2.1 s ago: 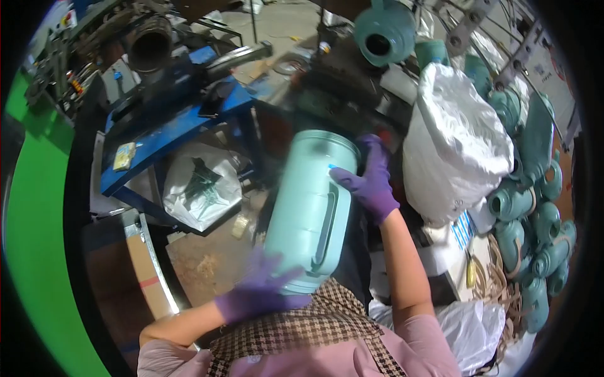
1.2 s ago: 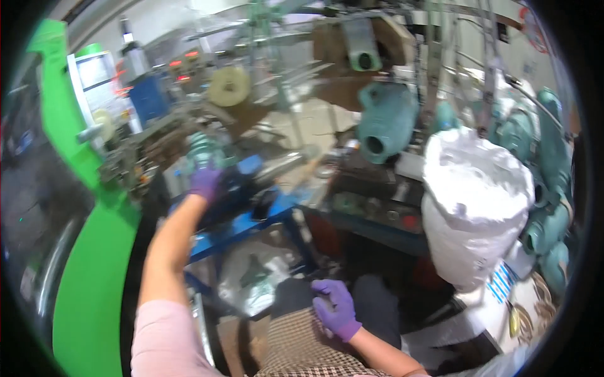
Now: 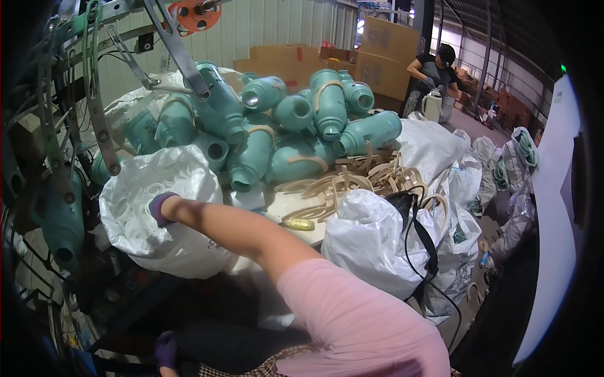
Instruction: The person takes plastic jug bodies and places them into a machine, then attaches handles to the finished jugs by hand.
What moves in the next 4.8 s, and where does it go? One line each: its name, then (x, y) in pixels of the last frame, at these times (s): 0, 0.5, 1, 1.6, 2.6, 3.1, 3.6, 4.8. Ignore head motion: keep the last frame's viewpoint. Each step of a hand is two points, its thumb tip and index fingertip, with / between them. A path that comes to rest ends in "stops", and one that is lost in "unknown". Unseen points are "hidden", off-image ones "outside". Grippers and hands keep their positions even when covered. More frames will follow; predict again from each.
white plastic ring: hidden hidden hidden (395, 141) (454, 111) hidden hidden hidden
left hand: (170, 337)/(170, 334) (174, 333)/(172, 329) (171, 336)/(168, 328) (161, 337)/(162, 334) (157, 340)/(156, 331) (161, 340)/(160, 333) (168, 351)/(167, 340) (172, 336)/(167, 327)
right hand: (157, 221)/(156, 216) (161, 208)/(156, 210) (201, 176)/(195, 173) (404, 158)/(399, 148) (436, 138)/(432, 142) (441, 178)/(443, 180) (439, 178)/(440, 181) (226, 298)/(208, 299)

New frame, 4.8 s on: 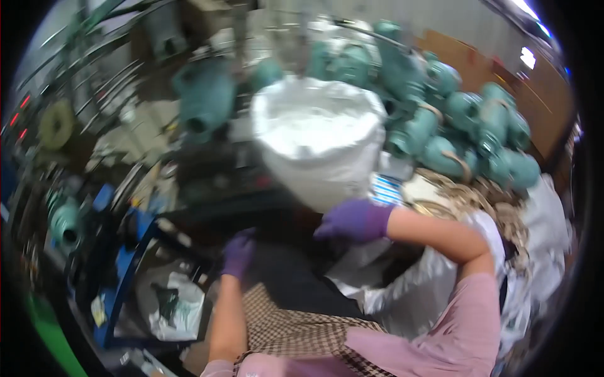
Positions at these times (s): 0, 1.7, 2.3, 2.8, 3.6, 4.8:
mint green plastic jug body: (64, 221) (198, 92) (198, 103) (188, 100) (203, 104) (203, 104)
mint green plastic jug body: (205, 96) (342, 283) (407, 276) (363, 275) (238, 270) (253, 329)
left hand: (247, 243)/(248, 234) (196, 114)/(194, 119) (191, 103)/(192, 108) (170, 117)/(179, 118) (157, 213)/(161, 194) (199, 258)/(191, 220)
right hand: (336, 240)/(319, 232) (439, 264)/(425, 252) (438, 235)/(433, 227) (422, 244)/(419, 234) (318, 203)/(314, 180) (248, 298)/(229, 290)

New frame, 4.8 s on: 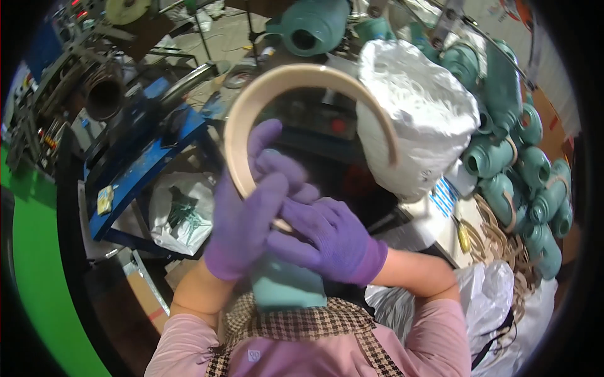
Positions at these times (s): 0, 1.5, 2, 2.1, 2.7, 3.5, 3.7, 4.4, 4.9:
mint green plastic jug body: (286, 281) (267, 220) (303, 224) (355, 211) (563, 181) hidden hidden hidden hidden
mint green plastic jug body: hidden hidden hidden hidden hidden (198, 374) (204, 373) (203, 376) (166, 341)
beige curved plastic handle: (297, 74) (257, 111) (277, 297) (292, 242) hidden hidden hidden hidden hidden
green plastic sprue: hidden hidden hidden hidden hidden (170, 339) (174, 340) (174, 349) (132, 322)
left hand: (269, 174)/(271, 128) (247, 175)/(249, 158) (180, 241)/(180, 227) (205, 257)/(196, 245) (286, 236)/(291, 228) (206, 345)/(206, 345) outside (188, 357)/(182, 350) (148, 324)/(129, 328)
right hand: (296, 242)/(281, 226) (303, 174)/(300, 153) (320, 152)/(317, 153) (436, 180)/(426, 167) (547, 200)/(546, 192) (429, 184)/(426, 166) (335, 224)/(328, 209) (326, 249)/(320, 234) (269, 256)/(269, 238)

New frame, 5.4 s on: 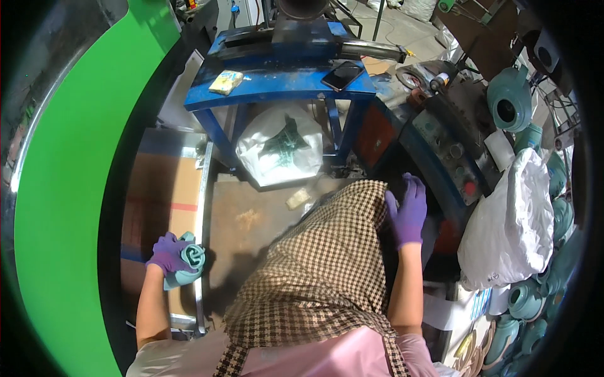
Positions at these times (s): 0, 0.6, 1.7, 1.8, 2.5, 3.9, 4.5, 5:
mint green plastic jug body: (185, 264) (323, 201) (319, 173) (333, 195) (324, 200) (336, 193) (383, 213) (373, 207)
white plastic ring: hidden hidden hidden hidden (542, 212) (335, 193) hidden hidden
green plastic sprue: (195, 254) (348, 234) hidden hidden hidden hidden hidden hidden
left hand: (194, 273)/(191, 245) (339, 241)/(339, 206) (313, 192)/(306, 160) (329, 219)/(323, 189) (323, 225)/(322, 185) (344, 215)/(344, 176) (329, 289)/(341, 297) (322, 290)/(336, 291)
right hand: (390, 194)/(405, 178) (321, 260)/(333, 228) (526, 203)/(526, 193) (527, 207)/(527, 200) (537, 218)/(541, 214) (399, 286)/(396, 272) (467, 311)/(474, 312) (453, 314)/(462, 312)

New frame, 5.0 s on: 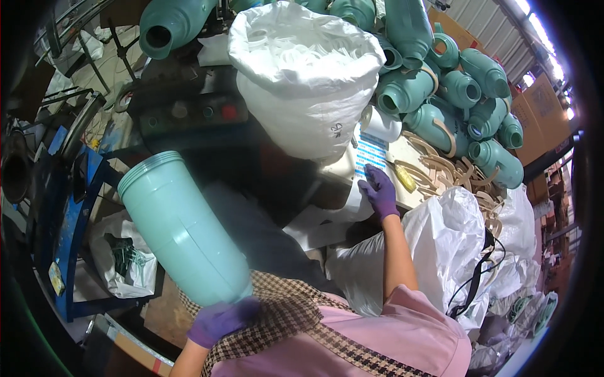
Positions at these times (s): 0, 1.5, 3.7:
mint green plastic jug body: (176, 22) (176, 22) (150, 250)
mint green plastic jug body: (186, 231) (136, 266) hidden
left hand: (244, 315)/(251, 303) (221, 313)/(209, 296) (33, 204)/(40, 162)
right hand: (361, 180)/(367, 167) (185, 167)/(193, 135) (421, 131)/(421, 125)

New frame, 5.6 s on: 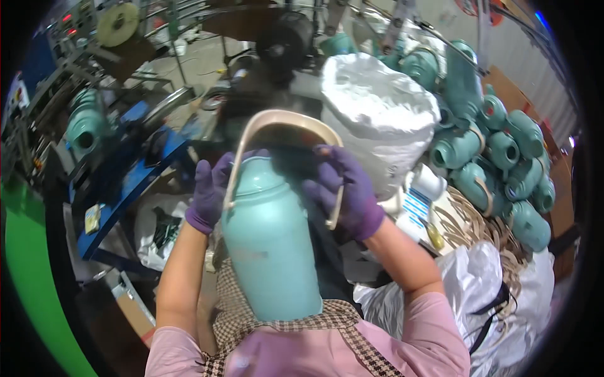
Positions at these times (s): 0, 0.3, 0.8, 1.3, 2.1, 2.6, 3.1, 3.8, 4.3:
mint green plastic jug body: (271, 241) (239, 247) (251, 234) (256, 231) (511, 194) (502, 75) hidden hidden hidden
beige curved plastic handle: (286, 118) (219, 146) (233, 134) (231, 141) (528, 188) (506, 56) hidden hidden hidden
left hand: (206, 165)/(242, 160) (173, 174)/(219, 168) (217, 200)/(235, 193) (213, 187)/(215, 171) (221, 231)/(226, 234) (239, 253)/(236, 254) (208, 276)/(208, 273) outside (165, 357)/(154, 357)
right hand: (346, 150)/(337, 154) (266, 152)/(256, 161) (283, 164)/(273, 159) (279, 149)/(257, 152) (490, 263)/(490, 241) (500, 91)/(496, 88) (472, 90)/(471, 83) (303, 204)/(291, 183) (290, 232)/(277, 218)

